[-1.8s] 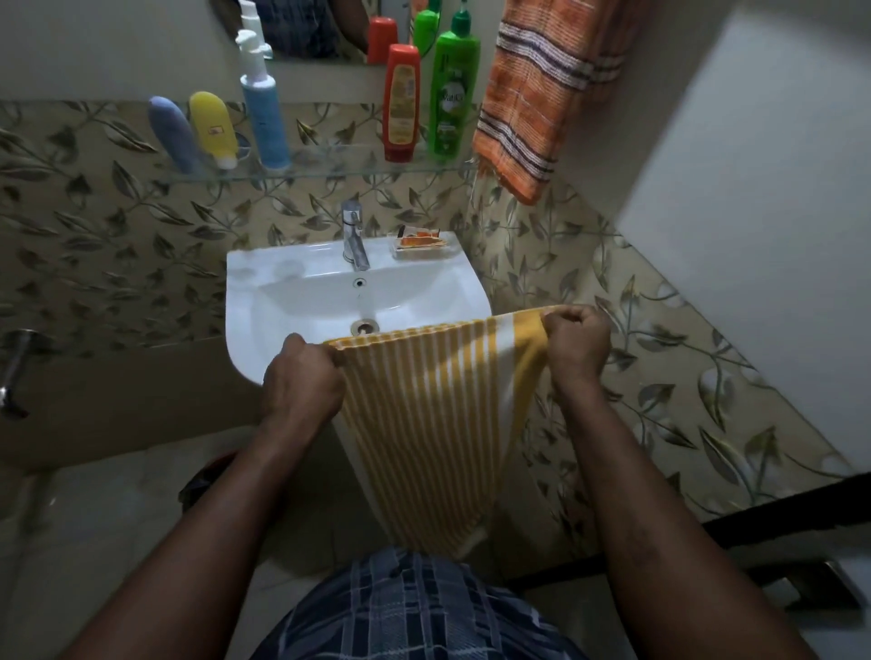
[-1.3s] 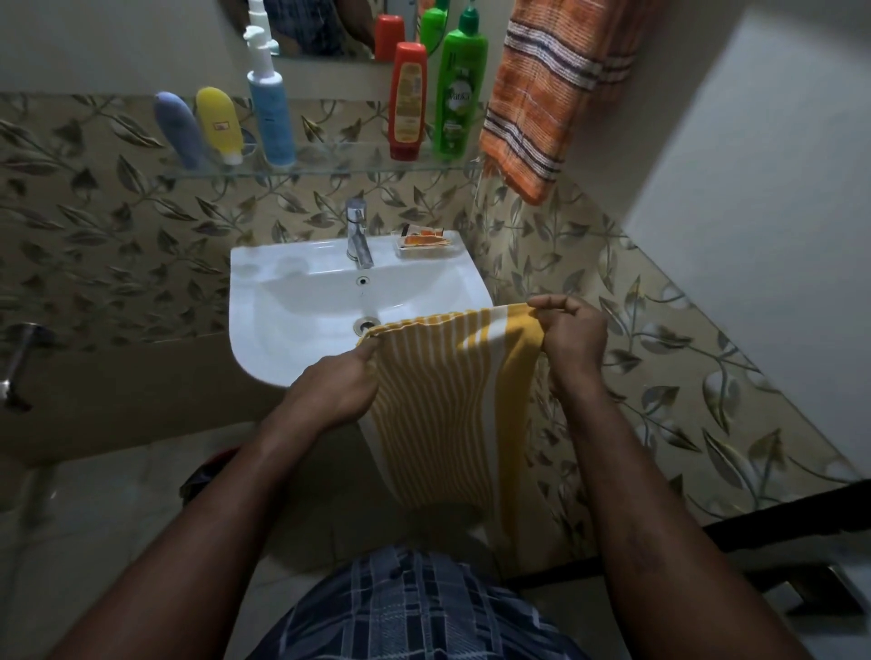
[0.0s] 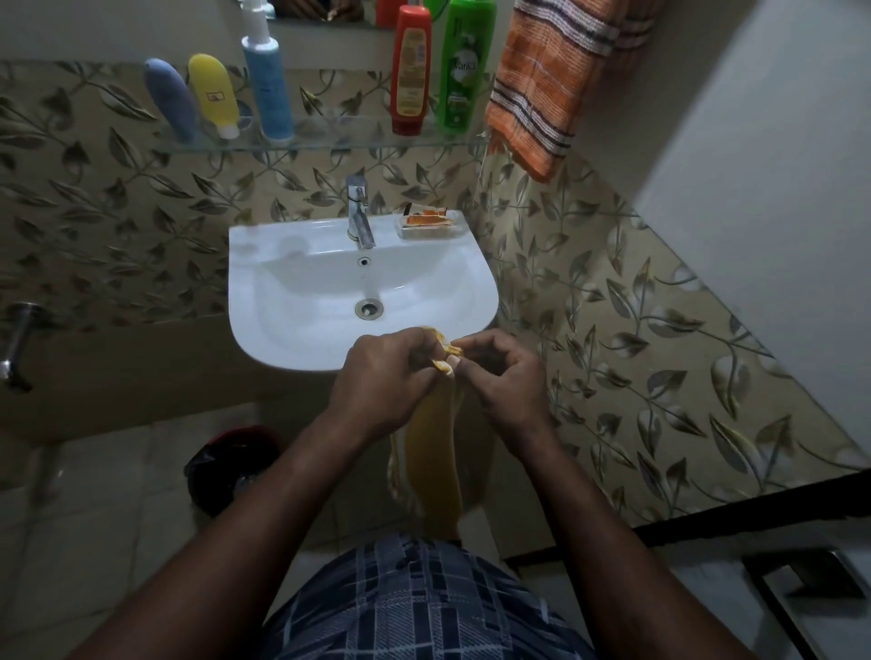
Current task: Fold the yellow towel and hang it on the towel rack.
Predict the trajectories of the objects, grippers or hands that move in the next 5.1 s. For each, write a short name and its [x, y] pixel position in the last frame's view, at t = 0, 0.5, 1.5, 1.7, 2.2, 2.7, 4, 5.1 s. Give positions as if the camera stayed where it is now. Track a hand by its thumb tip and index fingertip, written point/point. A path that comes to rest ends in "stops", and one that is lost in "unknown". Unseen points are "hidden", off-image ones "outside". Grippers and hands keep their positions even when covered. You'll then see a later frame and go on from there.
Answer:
yellow striped towel: [430, 446] [424, 445] [443, 393] [425, 383] [434, 416] [438, 416] [472, 402] [430, 390]
left hand: [441, 371]/[442, 358] [438, 353]/[430, 341] [396, 363]/[381, 354] [388, 351]/[372, 346] [409, 365]/[387, 364] [385, 346]/[373, 332] [389, 312]/[390, 313] [394, 293]/[392, 293]
right hand: [453, 360]/[458, 349] [443, 367]/[450, 348] [496, 331]/[497, 317] [496, 325]/[497, 313] [496, 317]/[501, 305] [499, 313]/[501, 302] [521, 288]/[523, 275] [523, 299]/[513, 293]

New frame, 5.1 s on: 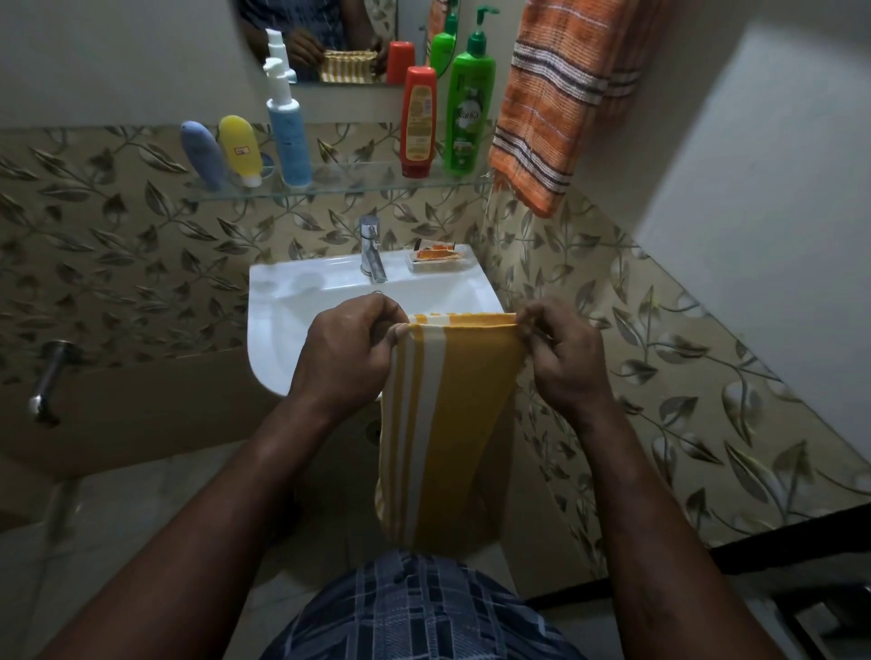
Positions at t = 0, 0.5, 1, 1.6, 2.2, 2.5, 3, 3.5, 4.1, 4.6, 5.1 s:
yellow striped towel: [440, 419] [432, 422] [446, 392] [445, 396] [432, 402] [452, 399] [442, 421] [438, 424] [452, 412] [469, 362] [463, 389]
left hand: [403, 325]/[402, 325] [390, 321]/[387, 319] [425, 335]/[424, 324] [423, 283]/[435, 298] [405, 304]/[414, 310] [419, 361]/[421, 353] [399, 324]/[408, 324] [416, 375]/[414, 367] [416, 414]/[414, 404] [427, 430]/[429, 388] [406, 448]/[415, 428]
right hand: [529, 329]/[519, 323] [511, 329]/[508, 325] [518, 300]/[504, 289] [478, 361]/[483, 342] [469, 365]/[458, 345] [505, 309]/[484, 313] [484, 368]/[467, 360] [484, 337]/[472, 341] [510, 322]/[488, 330] [532, 297]/[504, 299] [524, 306]/[513, 295]

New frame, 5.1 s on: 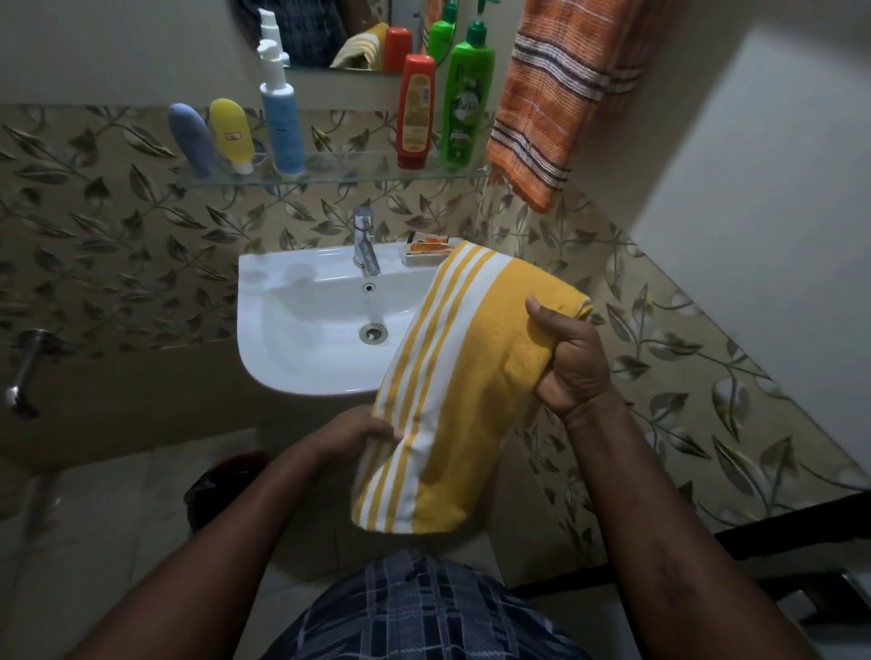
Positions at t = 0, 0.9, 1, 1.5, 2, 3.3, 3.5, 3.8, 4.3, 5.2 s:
yellow striped towel: [460, 384] [455, 389] [451, 394] [445, 366] [465, 355] outside outside [648, 33] [660, 42] [637, 24]
left hand: [402, 442]/[411, 422] [424, 283]/[436, 303] [438, 304]/[438, 305] [440, 287]/[450, 274] [451, 296]/[467, 279] outside outside outside outside outside
right hand: [523, 302]/[511, 290] [494, 328]/[484, 314] [492, 329]/[485, 312] [440, 457]/[449, 428] [589, 303]/[502, 297] outside unknown

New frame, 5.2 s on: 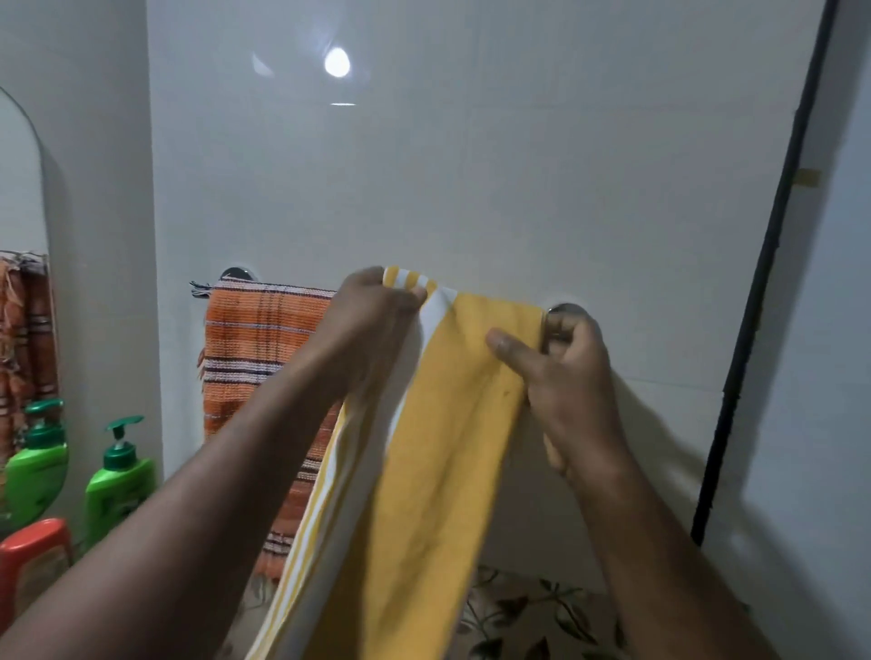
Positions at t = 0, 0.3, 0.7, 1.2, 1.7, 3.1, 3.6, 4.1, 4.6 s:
yellow striped towel: [408, 463] [456, 483] [454, 472] [410, 490] [468, 448] [411, 494] [440, 493] [458, 445] [464, 458]
left hand: [426, 291]/[419, 303] [414, 284]/[398, 270] [419, 384]/[398, 369] [420, 322]/[430, 322] [426, 285]/[407, 286] [402, 343]/[437, 356] [418, 338]/[435, 348] [420, 291]/[387, 273] [429, 437]/[411, 406]
right hand: [485, 330]/[530, 323] [491, 295]/[533, 276] [465, 320]/[478, 308] [482, 376]/[487, 381] [508, 298]/[550, 285] [515, 433]/[494, 459] [543, 353]/[489, 364] [509, 302]/[526, 331] [481, 427]/[523, 414]

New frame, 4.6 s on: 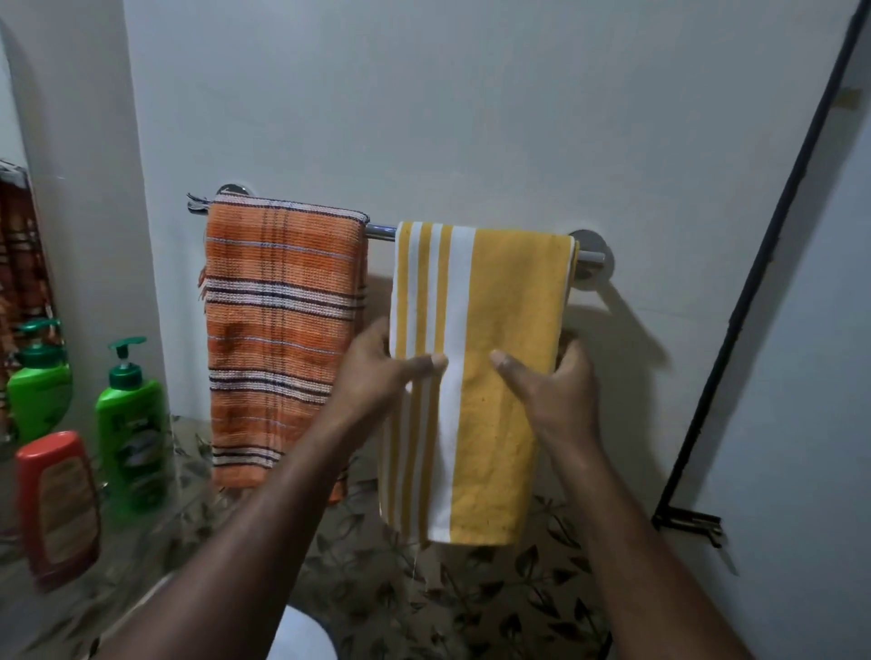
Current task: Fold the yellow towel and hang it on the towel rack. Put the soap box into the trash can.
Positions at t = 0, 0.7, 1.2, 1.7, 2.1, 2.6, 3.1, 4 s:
yellow striped towel: [470, 385] [463, 334] [449, 365] [449, 365] [449, 365] hidden hidden hidden
orange and white soap box: hidden [158, 633] [158, 633] [158, 633] [146, 620] [184, 630] outside outside
left hand: [440, 360]/[421, 331] [410, 496]/[401, 477] [343, 593]/[333, 583] outside outside/[82, 649] outside/[109, 658] outside unknown
right hand: [492, 351]/[533, 340] [450, 525]/[472, 531] [373, 608]/[377, 600] outside/[203, 659] [157, 640]/[166, 609] [200, 651]/[199, 604] outside outside

